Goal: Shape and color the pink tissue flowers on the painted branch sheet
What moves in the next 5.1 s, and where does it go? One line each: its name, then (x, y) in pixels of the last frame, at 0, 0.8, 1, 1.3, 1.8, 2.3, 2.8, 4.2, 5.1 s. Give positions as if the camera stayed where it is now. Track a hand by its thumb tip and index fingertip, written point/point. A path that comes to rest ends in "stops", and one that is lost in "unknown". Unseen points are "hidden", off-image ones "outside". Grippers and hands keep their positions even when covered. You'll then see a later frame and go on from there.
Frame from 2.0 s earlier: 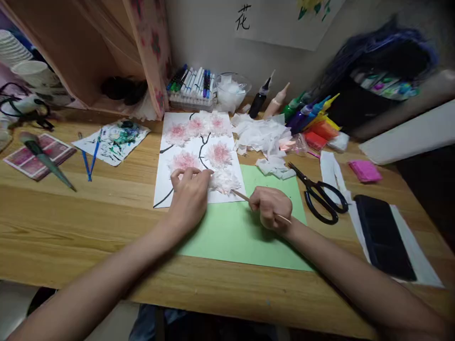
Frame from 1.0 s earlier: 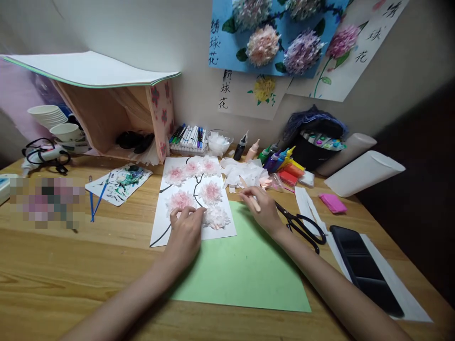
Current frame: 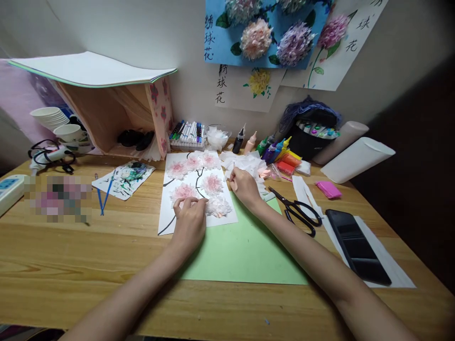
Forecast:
wooden craft stick: (234, 176) (237, 215) (247, 224) (245, 234) (245, 219) (253, 225) (247, 221) (242, 177) (242, 173)
small white tissue piece: (229, 174) (222, 218) (221, 214) (219, 214) hidden hidden hidden hidden hidden
left hand: (199, 210)/(209, 203) (220, 219)/(220, 221) (218, 214)/(217, 216) (219, 212)/(216, 214) (204, 207)/(207, 210) (204, 207)/(206, 210) (205, 208)/(206, 211) (200, 209)/(204, 210) (199, 210)/(205, 210)
right hand: (234, 181)/(232, 180) (225, 220)/(232, 221) (242, 222)/(240, 233) (237, 231)/(242, 245) (241, 207)/(241, 229) (250, 213)/(250, 235) (243, 212)/(243, 231) (230, 180)/(236, 179) (233, 173)/(236, 173)

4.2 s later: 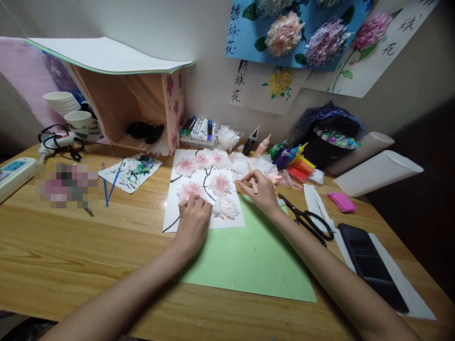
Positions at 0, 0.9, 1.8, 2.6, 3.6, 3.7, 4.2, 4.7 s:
wooden craft stick: (252, 180) (254, 176) (258, 234) (251, 218) (254, 227) (253, 226) (258, 233) (250, 219)
small white tissue piece: hidden (242, 172) (227, 216) hidden hidden hidden hidden hidden
left hand: (206, 210)/(211, 211) (205, 210)/(211, 212) (222, 219)/(219, 221) (221, 215)/(217, 218) (212, 211)/(217, 212) stops
right hand: (240, 182)/(246, 182) (244, 175)/(247, 176) (263, 237)/(248, 242) (249, 203)/(245, 225) (254, 217)/(245, 237) (251, 213)/(244, 234) (260, 221)/(253, 243) (249, 206)/(245, 230)

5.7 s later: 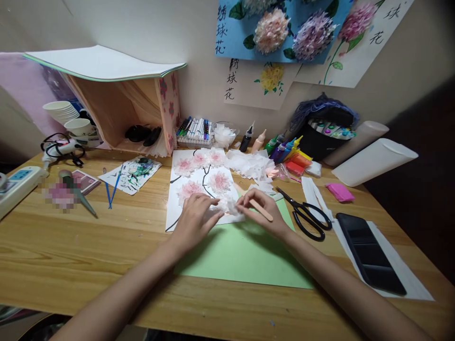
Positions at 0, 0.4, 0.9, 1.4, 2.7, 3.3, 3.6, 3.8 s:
wooden craft stick: (255, 204) (247, 217) (243, 230) (240, 208) (234, 230) (243, 225) (237, 225) (234, 213)
small white tissue piece: (232, 207) (226, 220) (222, 215) hidden hidden hidden hidden hidden
left hand: (221, 213)/(221, 203) (221, 218)/(218, 221) (221, 211)/(216, 214) (206, 205)/(211, 203) (205, 208)/(212, 206) stops
right hand: (240, 207)/(246, 205) (234, 219)/(237, 219) (240, 228)/(236, 239) (234, 193)/(236, 218) (226, 223)/(230, 238) (237, 216)/(235, 234) (228, 215)/(231, 233) (228, 203)/(233, 228)

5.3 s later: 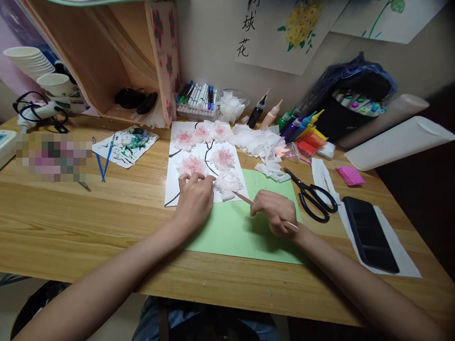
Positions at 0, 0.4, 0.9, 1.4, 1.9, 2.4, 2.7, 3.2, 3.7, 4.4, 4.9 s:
wooden craft stick: (264, 210) (252, 209) (263, 204) (250, 206) (258, 204) (246, 198) (247, 210) (252, 198) (268, 175) (260, 192) (270, 191)
small white tissue piece: hidden hidden hidden hidden hidden hidden hidden hidden (259, 165) (237, 189) (251, 195)
right hand: (265, 206)/(253, 218) (249, 207)/(243, 217) (259, 189)/(254, 214) (247, 202)/(242, 216) (253, 191)/(248, 214) (239, 188)/(243, 209) (242, 203)/(242, 220) (248, 185)/(249, 211) (263, 170)/(262, 175) (244, 192)/(248, 193) (256, 193)/(264, 194)

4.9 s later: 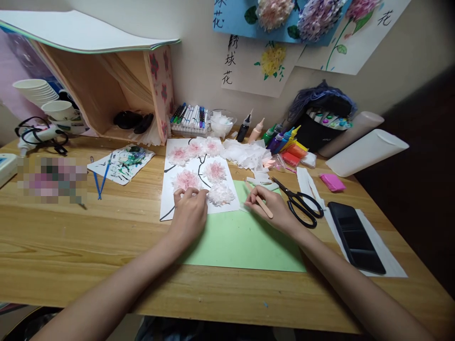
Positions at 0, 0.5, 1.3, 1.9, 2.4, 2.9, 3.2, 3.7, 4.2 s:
wooden craft stick: (259, 201) (242, 196) (241, 205) (249, 209) (247, 199) (262, 185) (271, 178) (277, 175) (246, 202)
small white tissue piece: (242, 206) (225, 200) hidden hidden hidden hidden hidden hidden hidden
small white tissue piece: hidden hidden hidden hidden hidden (251, 177) (247, 175) (261, 174) (224, 202)
left hand: (202, 199)/(208, 195) (203, 198)/(208, 195) (203, 198)/(208, 195) (203, 199)/(208, 196) (203, 198)/(207, 195) (209, 208)/(210, 191) stops
right hand: (247, 203)/(254, 204) (229, 199)/(237, 199) (239, 194)/(242, 214) (243, 198)/(244, 219) (243, 187)/(245, 213) (255, 182)/(255, 184) (257, 175)/(259, 175) (267, 174)/(269, 173) (232, 207)/(237, 206)

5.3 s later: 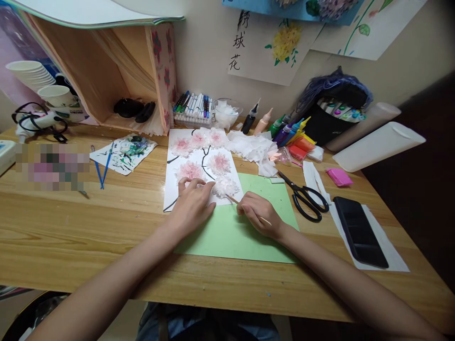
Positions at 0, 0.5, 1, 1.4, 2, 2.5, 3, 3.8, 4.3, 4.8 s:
wooden craft stick: (249, 210) (257, 210) (248, 208) (240, 192) (250, 218) (247, 211) (290, 173) (282, 170) (282, 186) (248, 197)
small white tissue piece: hidden hidden hidden hidden (267, 169) (267, 169) (267, 168) (260, 172) (260, 181) (229, 200)
left hand: (213, 200)/(215, 186) (213, 200)/(214, 186) (213, 201)/(214, 187) (213, 201)/(214, 186) (213, 200)/(215, 187) (213, 200)/(215, 187) (212, 199)/(215, 187) (210, 190)/(215, 181) (222, 196)/(222, 185) (222, 196)/(220, 198)
right hand: (245, 206)/(241, 218) (250, 200)/(246, 218) (243, 202)/(242, 217) (234, 179)/(236, 203) (244, 211)/(245, 225) (238, 203)/(239, 218) (273, 171)/(275, 174) (268, 170)/(271, 170) (263, 184)/(267, 182) (240, 201)/(237, 201)

